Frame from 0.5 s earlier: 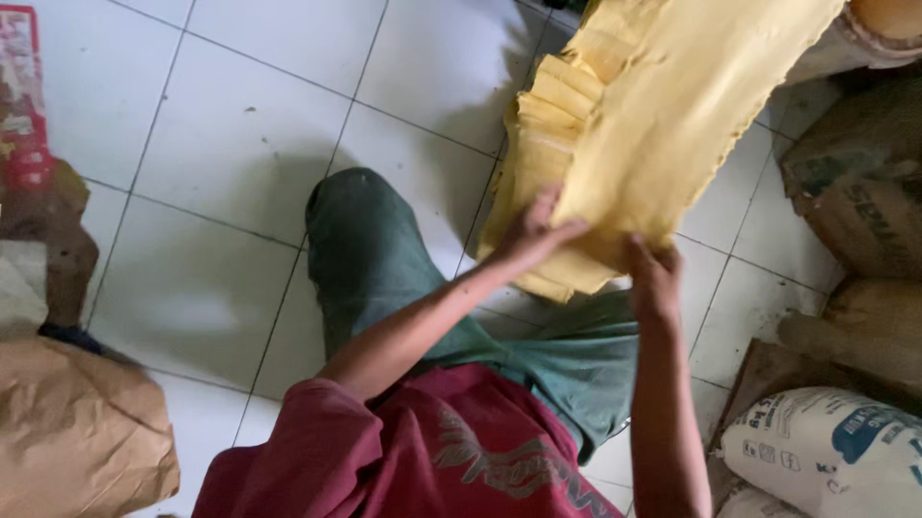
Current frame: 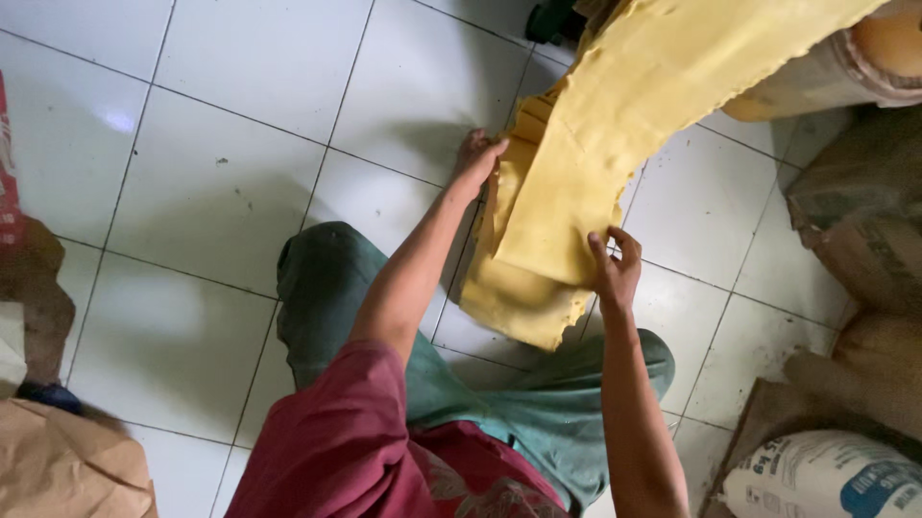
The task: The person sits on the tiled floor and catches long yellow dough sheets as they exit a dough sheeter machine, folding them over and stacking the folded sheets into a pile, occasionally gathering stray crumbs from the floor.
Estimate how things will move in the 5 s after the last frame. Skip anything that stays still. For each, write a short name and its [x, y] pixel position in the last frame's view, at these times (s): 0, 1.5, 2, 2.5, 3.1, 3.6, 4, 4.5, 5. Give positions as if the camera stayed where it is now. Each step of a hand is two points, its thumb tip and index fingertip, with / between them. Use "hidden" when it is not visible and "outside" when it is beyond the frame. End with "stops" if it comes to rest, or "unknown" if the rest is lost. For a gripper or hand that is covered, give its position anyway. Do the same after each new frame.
long yellow dough sheet: [627, 115] [673, 186] [672, 128] [651, 126] [668, 132] [669, 139] [678, 135] [690, 131] [669, 116]
left hand: [516, 131]/[492, 118] [490, 339]/[507, 328] [568, 101]/[548, 48] [590, 142]/[590, 117] [597, 249]/[613, 227] [581, 269]/[600, 244] [570, 247]/[572, 214] [575, 258]/[598, 230] [582, 208]/[587, 185]
right hand: [592, 234]/[611, 226] [647, 327]/[644, 306] [667, 196]/[644, 185] [656, 117]/[664, 93] [719, 160]/[677, 141] [695, 40]/[645, 22] [720, 27]/[663, 6] [725, 83]/[666, 68] [675, 204]/[631, 194]

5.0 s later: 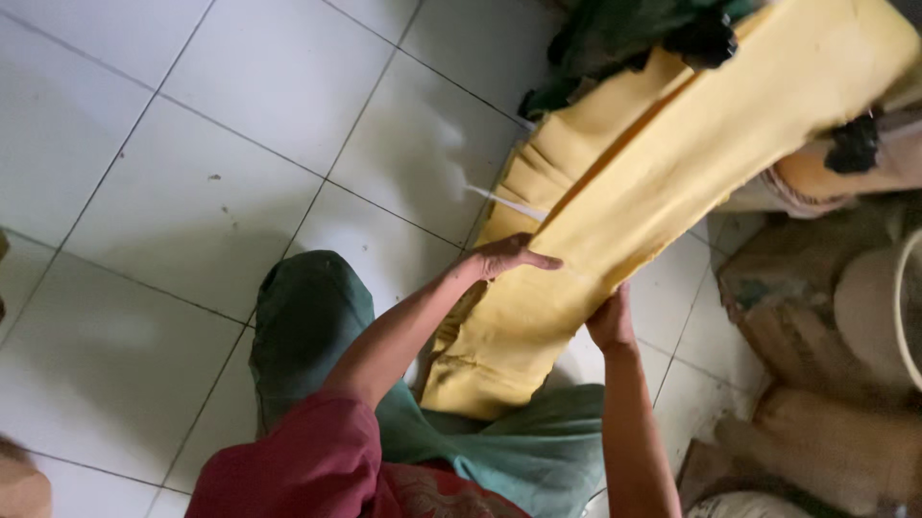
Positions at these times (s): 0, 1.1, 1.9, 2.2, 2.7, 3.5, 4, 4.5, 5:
long yellow dough sheet: [634, 201] [617, 214] [607, 214] [610, 210] [597, 217] [615, 206] [638, 226] [599, 219] [573, 239]
left hand: [558, 269]/[561, 250] [530, 291]/[535, 267] [536, 261]/[535, 238] [540, 252]/[538, 220] [522, 212]/[516, 229] [522, 277]/[522, 261] [509, 336]/[520, 307] [528, 300]/[529, 276] [499, 279]/[493, 251]
right hand: [633, 275]/[595, 262] [560, 311]/[560, 301] [562, 292]/[563, 282] [572, 280]/[566, 271] [574, 287]/[564, 279] [543, 293]/[545, 286] [575, 349]/[571, 332] [576, 307]/[561, 288] [520, 327]/[543, 309]

